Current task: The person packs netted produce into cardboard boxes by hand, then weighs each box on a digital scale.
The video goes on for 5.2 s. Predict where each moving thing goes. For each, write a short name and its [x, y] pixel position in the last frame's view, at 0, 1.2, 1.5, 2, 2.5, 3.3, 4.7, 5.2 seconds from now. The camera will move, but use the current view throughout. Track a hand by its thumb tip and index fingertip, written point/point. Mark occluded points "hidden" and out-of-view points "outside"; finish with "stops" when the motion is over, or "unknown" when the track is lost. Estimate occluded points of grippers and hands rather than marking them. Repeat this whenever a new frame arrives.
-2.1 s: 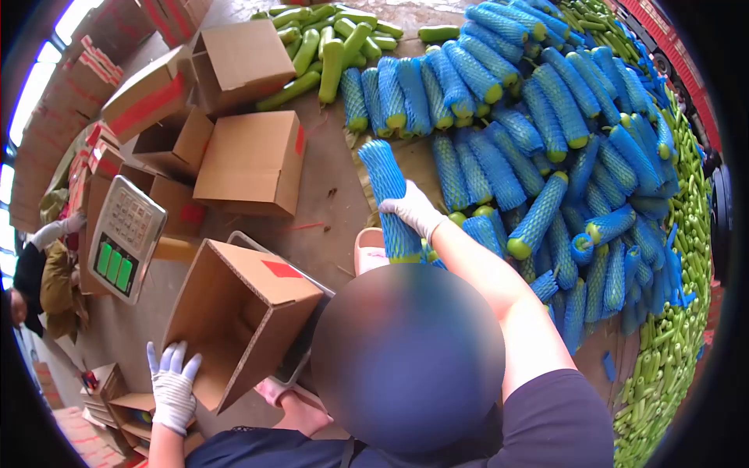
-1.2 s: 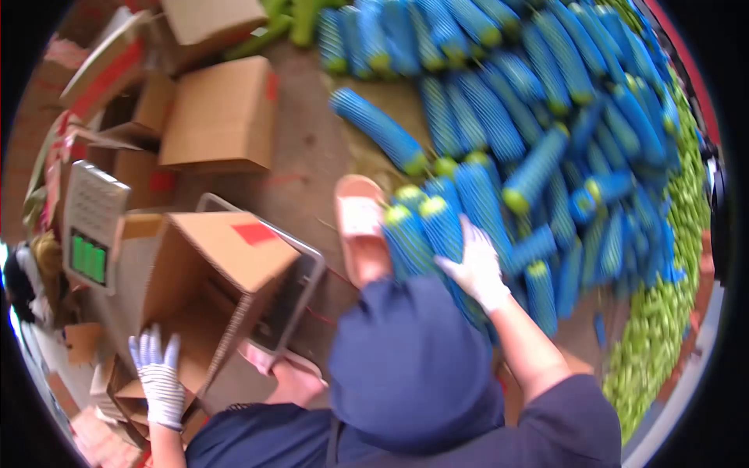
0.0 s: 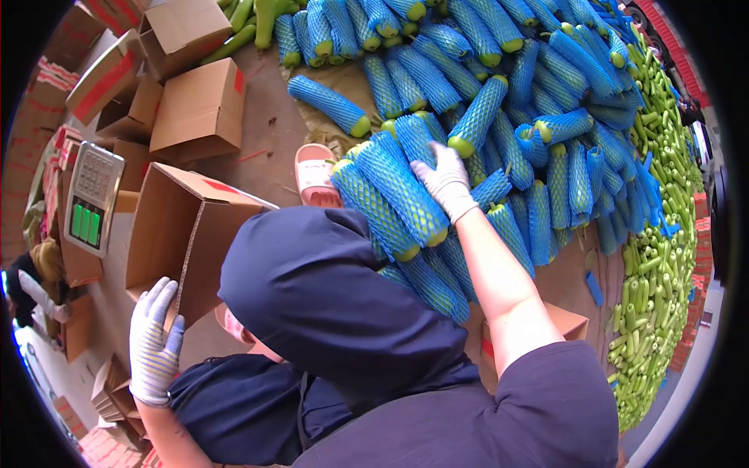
gourd in blue foam net: [421, 152] [150, 255] [196, 257] hidden hidden hidden [192, 267] [192, 267]
gourd in blue foam net: [510, 238] [510, 238] [510, 238] [510, 238] [510, 238] [507, 240] [186, 244] [186, 244]
open cardboard box with red tape: [187, 240] [187, 240] [187, 240] [187, 240] [187, 240] [187, 240] [161, 256] [188, 238]
left hand: [177, 323]/[173, 288] [152, 274]/[134, 224] [214, 263]/[204, 232] unknown
right hand: [411, 171]/[432, 145] [480, 142]/[486, 127] [465, 205]/[482, 216] [443, 193]/[457, 174] [468, 183]/[475, 174] [498, 255]/[519, 231] [153, 210]/[136, 188] [489, 273]/[495, 257]

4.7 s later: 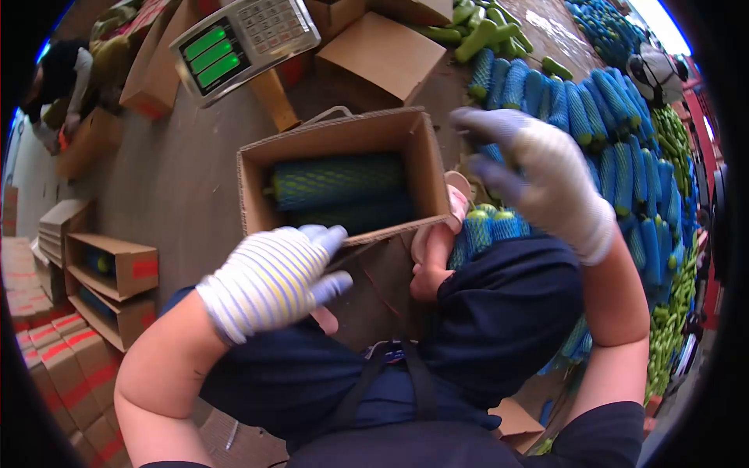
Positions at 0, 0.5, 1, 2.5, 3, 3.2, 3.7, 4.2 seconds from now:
gourd in blue foam net: [493, 344] [493, 344] [488, 343] hidden [474, 338] stops
gourd in blue foam net: [482, 347] [482, 347] [482, 347] [482, 347] [482, 347] [482, 347] [481, 340] [511, 361]
open cardboard box with red tape: [345, 181] [331, 176] [376, 178] [517, 234] stops
left hand: [337, 279]/[335, 234] [267, 181]/[271, 165] [287, 189]/[281, 185] [283, 149]/[276, 131] [251, 155]/[257, 137] [252, 163]/[255, 147] [251, 176]/[249, 158] [238, 183]/[238, 160]
right hand: [477, 166]/[466, 123] [521, 359]/[528, 350] [486, 347]/[492, 338] [506, 318]/[504, 316] [475, 351]/[476, 349] [475, 348]/[467, 351] [460, 359]/[484, 338] [509, 377]/[506, 352]

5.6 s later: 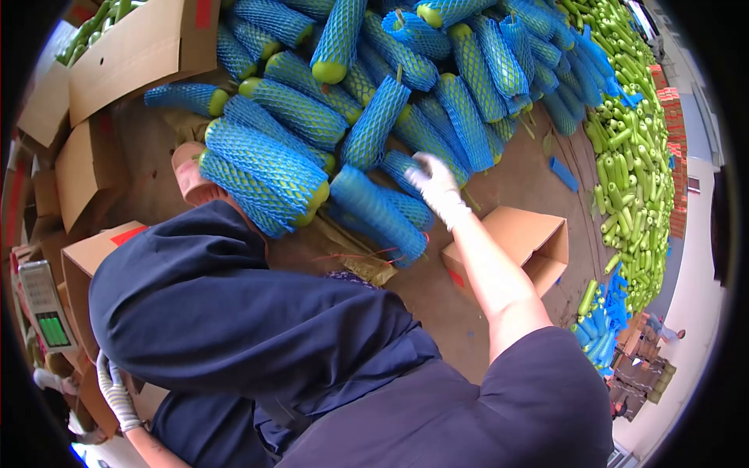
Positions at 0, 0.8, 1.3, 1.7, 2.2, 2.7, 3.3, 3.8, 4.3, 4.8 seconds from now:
gourd in blue foam net: [109, 313] [109, 313] [109, 313] [109, 313] [109, 313] [109, 313] [109, 313] [115, 293] [122, 275] [122, 273]
gourd in blue foam net: [410, 174] [446, 142] [54, 305] [95, 345] [96, 340] [104, 308] [67, 404] [80, 389] [102, 378] [98, 377]
left hand: [110, 360]/[104, 349] [99, 350]/[93, 333] [75, 364]/[70, 351] [78, 384]/[73, 370] [79, 356]/[66, 339] [113, 334]/[80, 310] unknown
right hand: [410, 176]/[419, 155] [456, 161]/[440, 159] [59, 308]/[36, 289] [77, 333]/[57, 329] [63, 295]/[52, 273] [76, 279]/[71, 254] [59, 336]/[52, 324] [125, 348]/[133, 347] [122, 351]/[115, 335] [123, 344]/[119, 332]

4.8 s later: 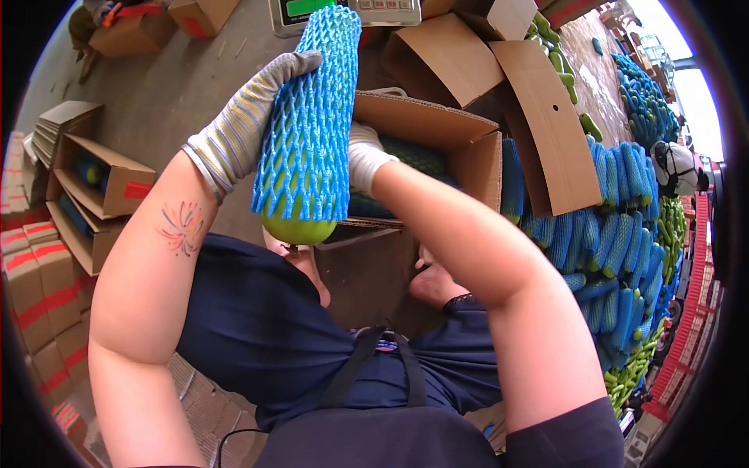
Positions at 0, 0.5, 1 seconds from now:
gourd in blue foam net: [407, 160] [431, 161] [392, 168]
gourd in blue foam net: [309, 126] [319, 145] [321, 137]
left hand: [315, 50]/[339, 82] [326, 78]/[351, 108] [330, 68]/[349, 106]
right hand: [319, 153]/[322, 138] [445, 168]/[443, 150] [406, 188]/[380, 139]

